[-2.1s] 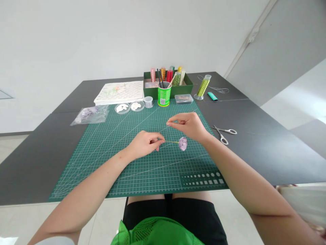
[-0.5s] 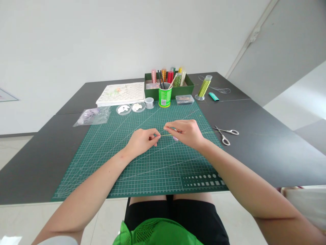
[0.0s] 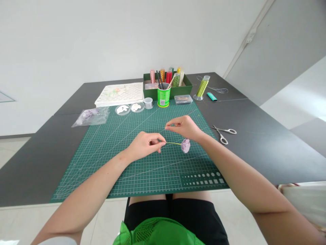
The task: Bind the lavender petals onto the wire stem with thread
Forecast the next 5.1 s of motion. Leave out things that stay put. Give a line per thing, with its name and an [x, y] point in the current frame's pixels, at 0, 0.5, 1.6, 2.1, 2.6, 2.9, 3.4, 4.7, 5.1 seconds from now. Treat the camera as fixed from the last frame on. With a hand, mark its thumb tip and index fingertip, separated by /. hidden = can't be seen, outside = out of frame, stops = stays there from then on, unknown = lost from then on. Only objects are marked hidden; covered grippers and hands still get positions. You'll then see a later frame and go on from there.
lavender flower on green wire stem: [184, 145] [170, 114] [173, 135] [186, 147] [177, 121] [164, 108] [165, 120] [187, 143] [163, 107]
left hand: [165, 144]/[165, 146] [155, 126]/[154, 129] [158, 135]/[158, 137] [165, 146]/[166, 148] [158, 130]/[157, 133] [150, 122]/[149, 125] [154, 127]/[153, 130] [170, 145]/[165, 147] [152, 122]/[150, 126]
right hand: [165, 128]/[166, 130] [160, 131]/[161, 133] [165, 127]/[164, 131] [166, 126]/[166, 128] [163, 128]/[164, 131] [162, 131]/[161, 134] [162, 134]/[161, 137] [164, 127]/[165, 130] [162, 128]/[162, 132]

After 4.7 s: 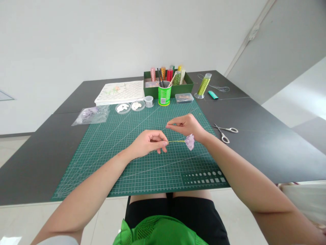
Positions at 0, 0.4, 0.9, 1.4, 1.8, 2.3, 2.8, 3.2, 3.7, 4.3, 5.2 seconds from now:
lavender flower on green wire stem: [188, 142] [165, 105] [160, 106] [173, 127] [184, 144] [186, 144] [164, 107] [163, 110] [180, 142] [189, 147] [165, 107]
left hand: [171, 144]/[166, 146] [153, 121]/[150, 125] [151, 119]/[149, 123] [159, 132]/[158, 134] [165, 144]/[164, 146] [167, 143]/[164, 145] [151, 120]/[150, 123] [152, 121]/[149, 124] [164, 140]/[162, 142] [168, 145]/[165, 147] [152, 120]/[150, 123]
right hand: [165, 126]/[166, 129] [163, 126]/[163, 130] [162, 131]/[160, 133] [166, 127]/[163, 129] [166, 125]/[165, 127] [165, 126]/[165, 128] [162, 131]/[161, 134] [162, 131]/[161, 134] [166, 126]/[165, 130] [166, 125]/[165, 128] [162, 131]/[160, 135]

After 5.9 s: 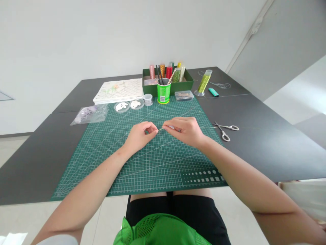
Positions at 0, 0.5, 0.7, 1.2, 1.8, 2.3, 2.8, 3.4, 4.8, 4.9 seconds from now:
lavender flower on green wire stem: [172, 127] [183, 142] [186, 145] [181, 126] [162, 107] [169, 118] [184, 142] [187, 133] [172, 127] [174, 129]
left hand: [157, 131]/[156, 134] [164, 141]/[163, 144] [167, 143]/[164, 146] [161, 132]/[158, 134] [149, 119]/[148, 121] [155, 126]/[154, 129] [166, 142]/[164, 144] [166, 137]/[163, 139] [158, 130]/[158, 132] [160, 132]/[160, 136]

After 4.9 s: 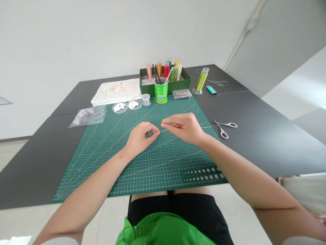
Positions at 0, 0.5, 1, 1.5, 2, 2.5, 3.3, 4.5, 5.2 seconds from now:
lavender flower on green wire stem: [173, 128] [186, 142] [180, 124] [163, 107] [166, 114] [181, 143] [167, 110] [169, 112] [166, 110]
left hand: [158, 132]/[158, 135] [166, 142]/[165, 145] [160, 131]/[158, 133] [148, 120]/[147, 121] [150, 124]/[151, 125] [162, 139]/[163, 141] [151, 121]/[151, 123] [156, 125]/[157, 128] [156, 125]/[157, 128]
right hand: [163, 124]/[162, 129] [163, 121]/[164, 124] [160, 129]/[162, 131] [160, 129]/[160, 133] [162, 129]/[158, 131] [164, 124]/[162, 127] [161, 129]/[158, 133] [157, 118]/[152, 124] [155, 121]/[157, 125]

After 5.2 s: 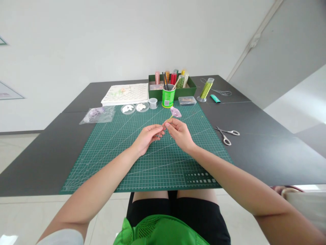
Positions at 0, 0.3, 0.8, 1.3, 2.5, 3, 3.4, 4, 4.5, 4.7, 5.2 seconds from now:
lavender flower on green wire stem: [175, 113] [177, 111] [179, 110] [177, 111] [183, 137] [194, 143] [176, 112] [166, 109] [181, 136] [185, 143] [193, 144]
left hand: [164, 127]/[164, 130] [166, 129]/[167, 129] [166, 129]/[167, 130] [166, 130]/[167, 126] [164, 138]/[166, 141] [172, 144]/[173, 147] [162, 126]/[162, 128] [154, 122]/[153, 125] [163, 137]/[164, 139] [167, 143]/[167, 146] [172, 146]/[170, 149]
right hand: [164, 123]/[164, 127] [167, 122]/[166, 125] [168, 120]/[167, 124] [166, 122]/[166, 127] [170, 124]/[171, 128] [169, 126]/[171, 128] [166, 129]/[167, 132] [167, 130]/[166, 135] [171, 124]/[170, 129] [171, 124]/[170, 129] [170, 127]/[169, 129]

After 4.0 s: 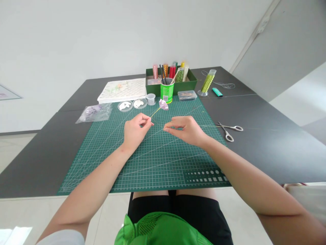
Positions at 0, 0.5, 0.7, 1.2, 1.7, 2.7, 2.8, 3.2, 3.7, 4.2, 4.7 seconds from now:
lavender flower on green wire stem: [163, 105] [180, 133] [185, 141] [192, 142] [181, 122] [173, 118] [176, 126] [186, 142] [192, 141] [185, 125] [168, 110]
left hand: [151, 119]/[150, 123] [161, 135]/[162, 137] [165, 142]/[165, 144] [170, 145]/[168, 148] [161, 130]/[160, 133] [154, 128]/[155, 130] [156, 130]/[156, 133] [164, 139]/[163, 143] [165, 140]/[165, 145] [160, 131]/[161, 137] [149, 121]/[150, 124]
right hand: [165, 128]/[164, 133] [169, 121]/[168, 127] [169, 121]/[168, 126] [168, 124]/[168, 127] [166, 130]/[166, 132] [169, 127]/[166, 130] [170, 125]/[166, 129] [170, 120]/[169, 124] [169, 125]/[170, 128] [166, 131]/[168, 133] [164, 134]/[163, 137]

